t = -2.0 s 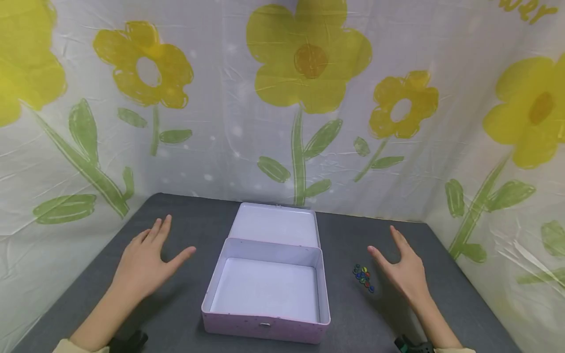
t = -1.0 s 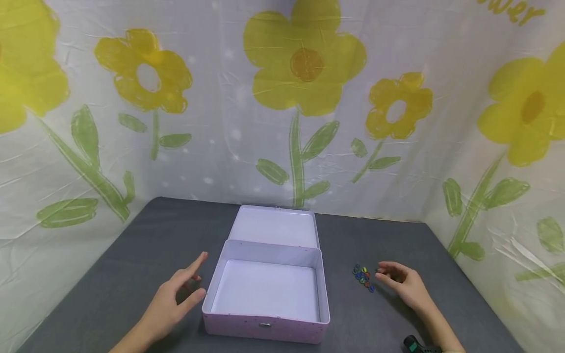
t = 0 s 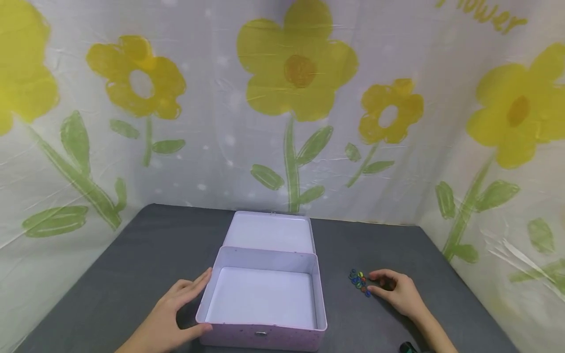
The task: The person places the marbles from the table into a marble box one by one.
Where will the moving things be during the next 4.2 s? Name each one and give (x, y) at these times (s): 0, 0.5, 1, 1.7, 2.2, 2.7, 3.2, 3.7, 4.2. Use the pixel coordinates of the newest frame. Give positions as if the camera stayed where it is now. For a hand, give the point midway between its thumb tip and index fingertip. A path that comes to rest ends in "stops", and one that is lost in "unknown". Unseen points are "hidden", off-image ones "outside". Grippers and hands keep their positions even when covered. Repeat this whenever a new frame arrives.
red glass marble: (364, 279) (364, 279) (364, 279) (363, 277) (366, 262) (357, 248) (329, 239) (298, 243) (274, 253)
right hand: (362, 282) (361, 281) (358, 281) (359, 276) (361, 261) (353, 248) (324, 240) (294, 244) (270, 254)

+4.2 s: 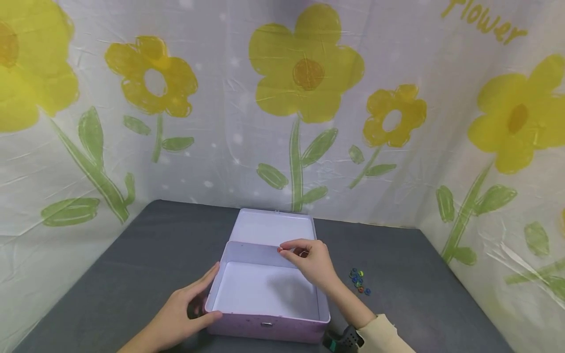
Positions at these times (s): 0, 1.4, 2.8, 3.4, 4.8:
red glass marble: (279, 249) (258, 273) (259, 288) stops
right hand: (275, 250) (254, 271) (268, 265) (323, 247) (361, 276)

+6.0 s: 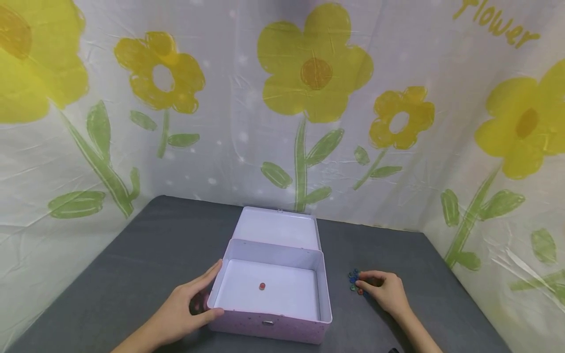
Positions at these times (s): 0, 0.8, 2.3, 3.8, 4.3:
blue glass marble: (358, 278) (360, 268) (315, 246) (270, 244) (265, 251)
right hand: (351, 280) (354, 266) (310, 247) (265, 246) (260, 251)

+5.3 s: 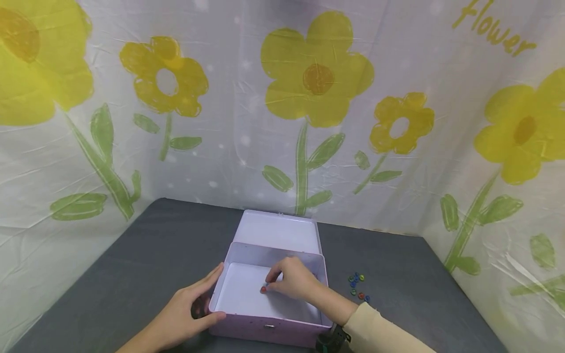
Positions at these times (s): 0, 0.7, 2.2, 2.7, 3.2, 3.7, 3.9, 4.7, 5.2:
yellow glass marble: (362, 277) (362, 277) (362, 277) (362, 277) (362, 277) (362, 277) (359, 277) (357, 272) (355, 263)

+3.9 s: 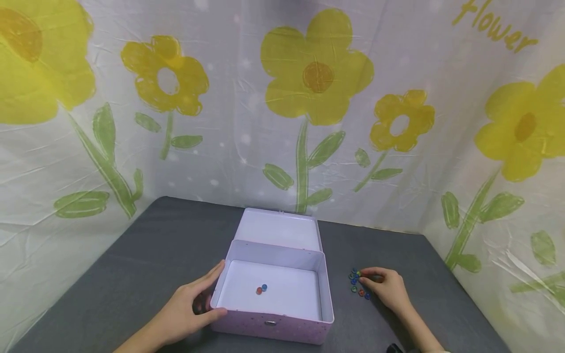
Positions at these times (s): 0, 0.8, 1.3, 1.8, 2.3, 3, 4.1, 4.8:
yellow glass marble: (359, 275) (357, 269) (355, 260) (343, 248) (326, 241) (296, 238) (270, 244) (272, 268)
right hand: (354, 275) (353, 269) (349, 260) (338, 248) (322, 240) (294, 238) (269, 244) (269, 265)

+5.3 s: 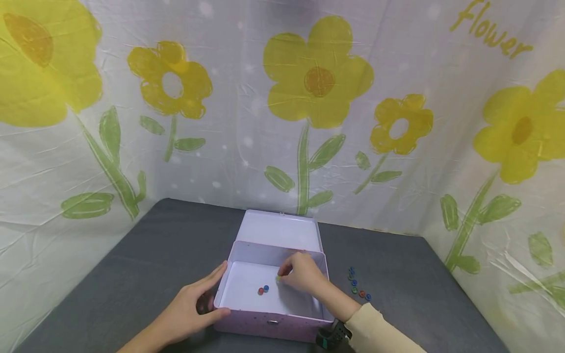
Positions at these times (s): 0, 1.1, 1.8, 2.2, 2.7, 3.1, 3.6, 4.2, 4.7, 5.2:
yellow glass marble: (279, 278) (265, 282) stops
right hand: (275, 278) (286, 261) (319, 260) (339, 262) (354, 266) (359, 271) (356, 279) (353, 283) (356, 290) (357, 290)

